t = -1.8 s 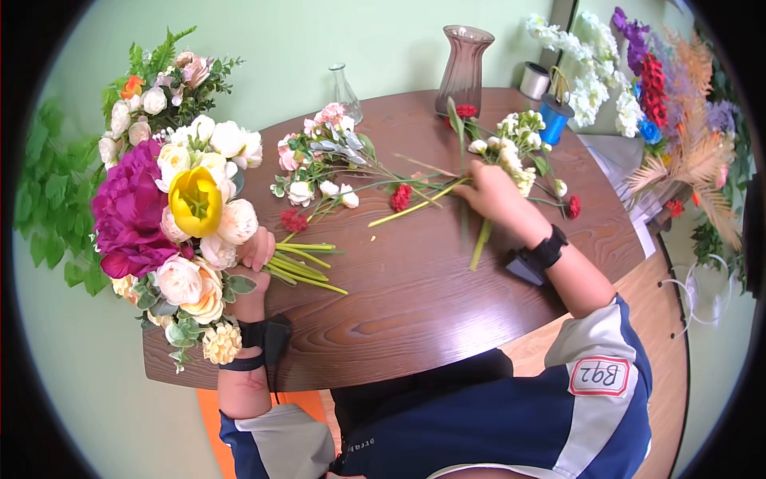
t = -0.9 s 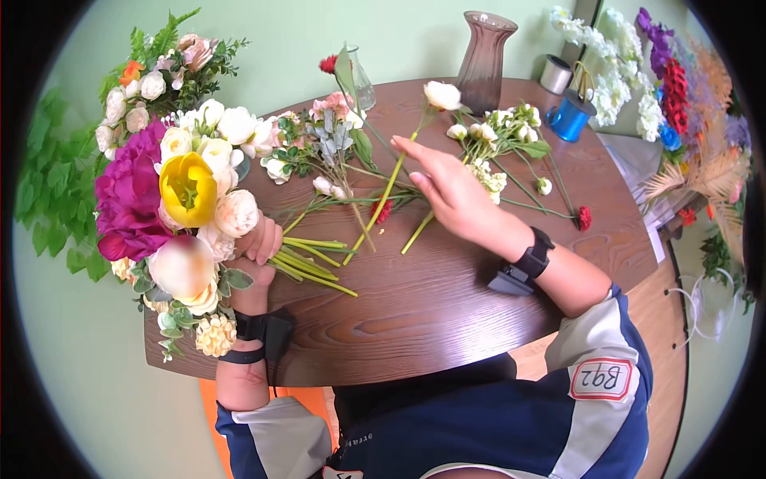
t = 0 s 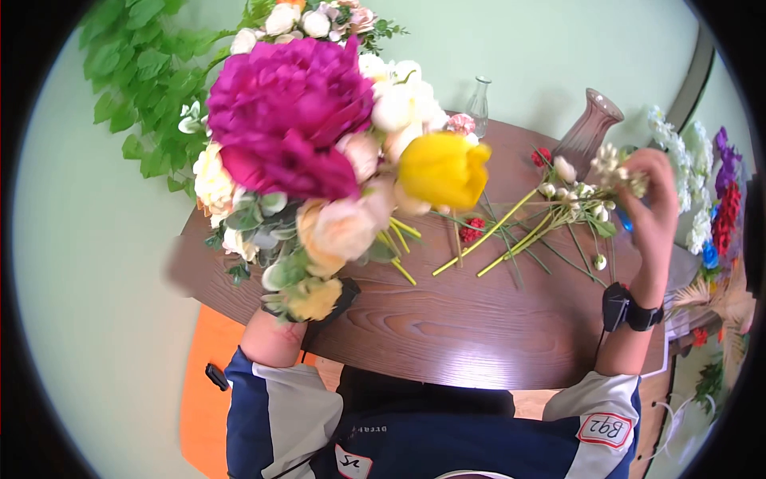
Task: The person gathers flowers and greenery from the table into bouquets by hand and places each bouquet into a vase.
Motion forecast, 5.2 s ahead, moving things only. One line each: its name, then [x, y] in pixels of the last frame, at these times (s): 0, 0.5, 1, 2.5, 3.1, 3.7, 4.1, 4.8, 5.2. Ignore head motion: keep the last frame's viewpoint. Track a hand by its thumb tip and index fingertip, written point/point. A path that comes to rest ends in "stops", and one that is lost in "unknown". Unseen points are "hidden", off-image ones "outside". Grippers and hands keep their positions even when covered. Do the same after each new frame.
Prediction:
mixed bouquet with magenta peony and yellow tulip: [323, 168] [318, 158] [314, 149] [334, 153] [356, 161] [375, 166] [388, 172] [385, 173] [363, 174]
white berry sprig: [615, 174] [706, 162] [703, 158] [444, 139] [511, 153] [592, 140] [599, 161] [557, 108] [560, 111]
left hand: [318, 204]/[331, 206] [299, 214]/[313, 201] [303, 221]/[306, 200] [348, 231]/[344, 195] [336, 242]/[348, 208] [363, 250]/[362, 209] [361, 228]/[358, 189] [370, 202]/[372, 173] [326, 208]/[310, 170]
right hand: [625, 188]/[629, 170] [725, 198]/[743, 200] [718, 192]/[742, 195] [460, 170]/[469, 98] [540, 179]/[562, 125] [627, 158]/[639, 108] [628, 172]/[639, 127] [571, 138]/[602, 109] [560, 148]/[601, 124]

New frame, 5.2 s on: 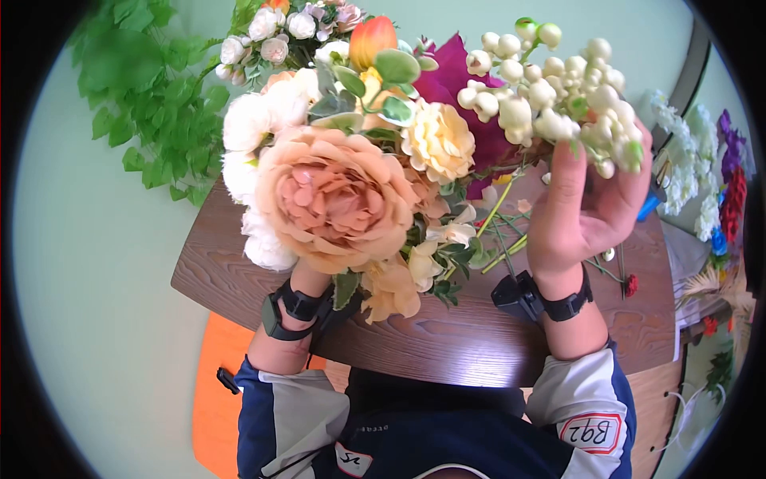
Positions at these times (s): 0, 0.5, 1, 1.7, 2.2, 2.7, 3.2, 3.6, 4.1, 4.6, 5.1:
mixed bouquet with magenta peony and yellow tulip: [359, 174] [352, 175] [367, 174] [332, 169] [311, 170] [308, 154] [317, 159] [286, 157] [281, 170] [314, 166] [339, 167]
white berry sprig: [553, 96] [528, 79] [507, 119] [481, 143] [461, 150] [368, 156] [363, 186] [224, 186] [191, 196] [229, 167] [254, 152]
left hand: [323, 211]/[306, 173] [327, 218]/[321, 187] [332, 219]/[341, 193] [324, 256]/[318, 222] [300, 297]/[295, 265] [301, 234]/[295, 208] [297, 234]/[303, 208] [313, 210]/[313, 187] [326, 184]/[323, 199] [355, 207]/[370, 196] [360, 201]/[366, 204]
right hand: [558, 137]/[600, 109] [529, 108]/[548, 97] [503, 154]/[540, 146] [456, 189]/[491, 197] [424, 196]/[433, 173] [505, 168]/[505, 122] [412, 221]/[402, 175] [482, 157]/[468, 114] [377, 254]/[375, 207] [374, 267]/[374, 268] [364, 260]/[382, 269]

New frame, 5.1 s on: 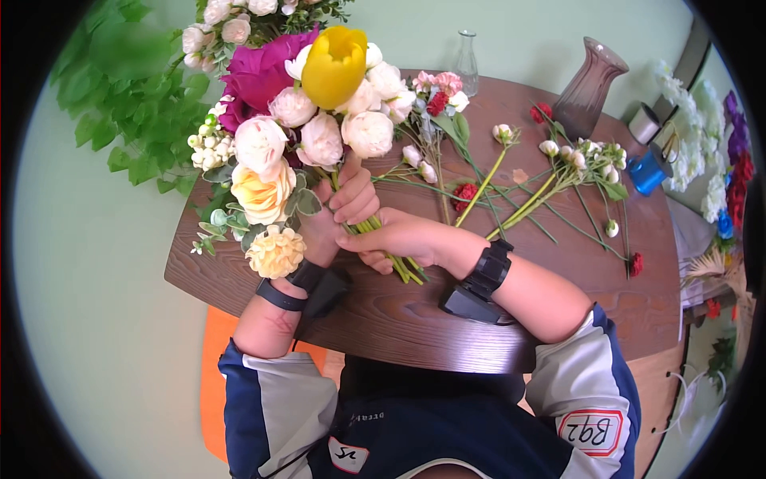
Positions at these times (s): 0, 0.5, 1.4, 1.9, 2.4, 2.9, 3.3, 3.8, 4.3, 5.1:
mixed bouquet with magenta peony and yellow tulip: [305, 144] [306, 146] [309, 142] [277, 141] [278, 141] [279, 141] [281, 139] [217, 140] [236, 133] [291, 156]
white berry sprig: [212, 139] [220, 153] [230, 149] [208, 153] [216, 151] [209, 149] hidden hidden hidden [185, 190]
red carnation with long leaf: [452, 125] [452, 125] [452, 125] [452, 125] [454, 112] [485, 87] [505, 135] [505, 135] [505, 135] [454, 130]
pink flower sprig with grey leaves: [431, 114] [431, 114] [431, 114] [431, 114] [430, 102] [457, 58] [462, 57] [471, 65] [394, 91] [419, 102]
left hand: [327, 179]/[336, 181] [352, 190]/[342, 189] [347, 185]/[342, 183] [321, 174]/[319, 173] [321, 170]/[317, 172] [323, 175]/[319, 178] [324, 175]/[320, 177] [259, 161]/[255, 161] [273, 162]/[272, 161] [308, 164]/[330, 203]
right hand: [340, 242]/[361, 249] [354, 258]/[376, 256] [356, 255]/[372, 253] [364, 218]/[391, 196] [443, 152]/[453, 153] [458, 108]/[461, 119] [457, 105]/[449, 115] [477, 96]/[463, 105] [426, 137]/[415, 137] [461, 168]/[460, 164]

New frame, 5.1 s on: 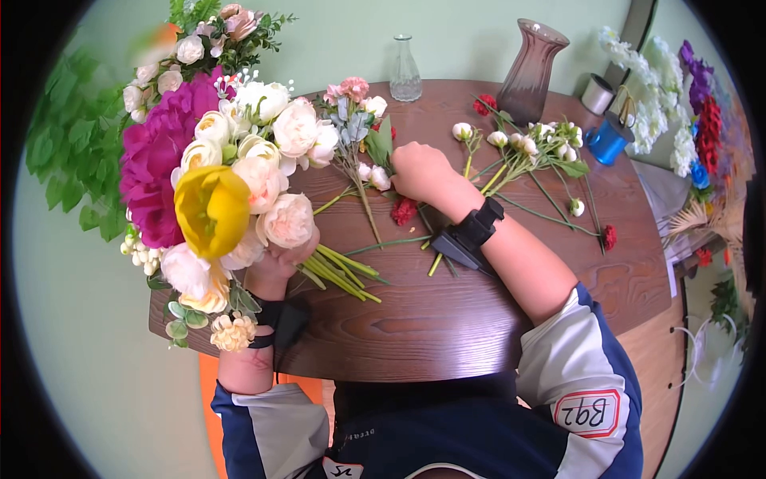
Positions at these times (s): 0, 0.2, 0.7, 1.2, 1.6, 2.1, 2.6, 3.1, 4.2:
white berry sprig: [141, 249] [140, 248] [142, 243] [144, 236] [142, 240] [144, 234] stops
single-bloom white flower stem: [467, 165] [467, 165] [467, 165] [467, 165] [467, 165] [467, 165] [438, 180] [357, 181] [357, 181]
red carnation with long leaf: [383, 144] [375, 138] [394, 116] [408, 65] [383, 91] [409, 120] [397, 133] stops
three-bloom white flower stem: [511, 146] [511, 146] [511, 146] [511, 146] [511, 146] [511, 146] [511, 146] [507, 144] [467, 55]
red carnation: [403, 211] [403, 211] [403, 211] [403, 211] [403, 211] [403, 211] [403, 211] [380, 174] [357, 179]
left hand: [243, 207]/[272, 240] [246, 212]/[289, 229] [252, 214]/[276, 222] [276, 225]/[285, 232] [264, 218]/[273, 238] [278, 225]/[279, 228] [275, 226]/[287, 216] [275, 227]/[285, 220] [277, 228]/[291, 213]
right hand: [406, 177]/[405, 173] [394, 155]/[397, 154] [421, 115]/[427, 120] [419, 103]/[430, 106] [413, 120]/[429, 122] [455, 135]/[457, 131] [442, 169]/[443, 162] [431, 154]/[429, 150] [415, 126]/[412, 120]

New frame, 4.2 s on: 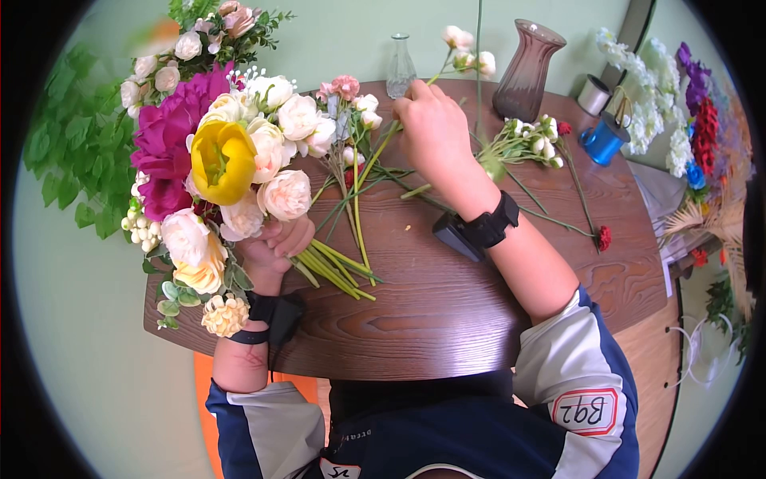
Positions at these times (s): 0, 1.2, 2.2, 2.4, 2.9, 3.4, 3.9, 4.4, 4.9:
mixed bouquet with magenta peony and yellow tulip: [223, 186] [226, 186] [224, 193] [213, 194] [238, 231] [261, 216] [257, 207] [244, 198] [210, 191]
white berry sprig: [140, 225] [142, 221] [159, 232] [156, 236] [201, 316] [226, 294] [189, 271] [164, 207] [132, 221]
three-bloom white flower stem: [464, 54] [486, 36] [265, 154] [225, 274] [273, 322] [273, 289] [254, 291] [200, 239] [154, 248]
left hand: [273, 224]/[287, 209] [272, 224]/[275, 222] [242, 204]/[254, 211] [251, 212]/[253, 218] [208, 291]/[217, 283] [210, 282]/[224, 267] [227, 259]/[247, 238] [227, 220]/[251, 197] [252, 235]/[255, 228]
right hand: [411, 124]/[409, 118] [457, 67]/[486, 54] [328, 176]/[322, 169] [297, 234]/[289, 229] [291, 268]/[280, 249] [291, 250]/[282, 220] [304, 236]/[295, 228] [293, 243]/[294, 233] [295, 296]/[306, 240]

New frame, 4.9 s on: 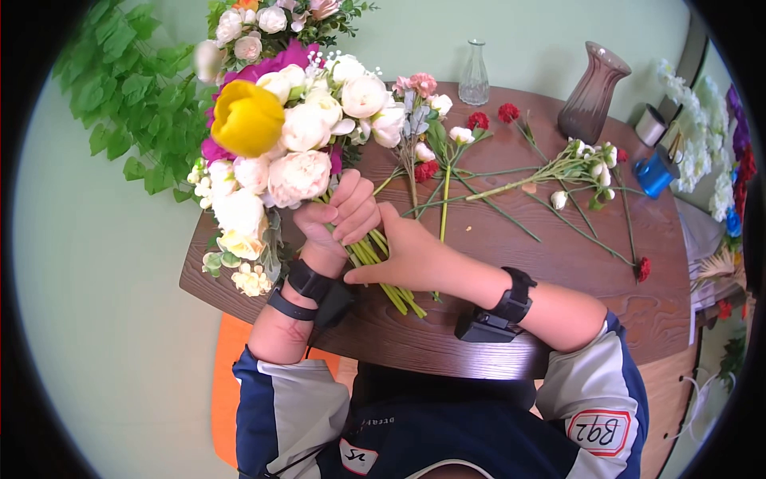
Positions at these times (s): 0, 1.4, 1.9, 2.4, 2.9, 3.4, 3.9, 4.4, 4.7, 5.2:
mixed bouquet with magenta peony and yellow tulip: [287, 162] [301, 163] [279, 151] [286, 155] [285, 209] [311, 202] [328, 185] [331, 182] [339, 178] [297, 170]
white berry sprig: [201, 177] [209, 194] [200, 182] [203, 190] [202, 210] [202, 229] [202, 246] [207, 239] [213, 228] [187, 235]
single-bloom white flower stem: [448, 174] [448, 174] [448, 174] [450, 164] [511, 72] [399, 93] [429, 100] [437, 94] [458, 113] [391, 70]
three-bloom white flower stem: [239, 204] [267, 208] [240, 185] [247, 214] hidden hidden hidden hidden hidden hidden
left hand: [328, 211]/[330, 205] [366, 194]/[356, 205] [338, 179]/[329, 191] [342, 197]/[337, 201] [316, 211]/[312, 217] [296, 215]/[299, 219] [279, 214]/[290, 220] [270, 216]/[286, 222] [267, 216]/[285, 222] [275, 211]/[298, 221]
right hand: [356, 277]/[373, 225] [376, 263]/[383, 255] [389, 178]/[403, 187] [441, 165]/[454, 172] [488, 102]/[484, 114] [410, 193]/[407, 186] [394, 219]/[395, 175] [399, 214]/[416, 186] [402, 209]/[414, 188] [415, 183]/[426, 176]

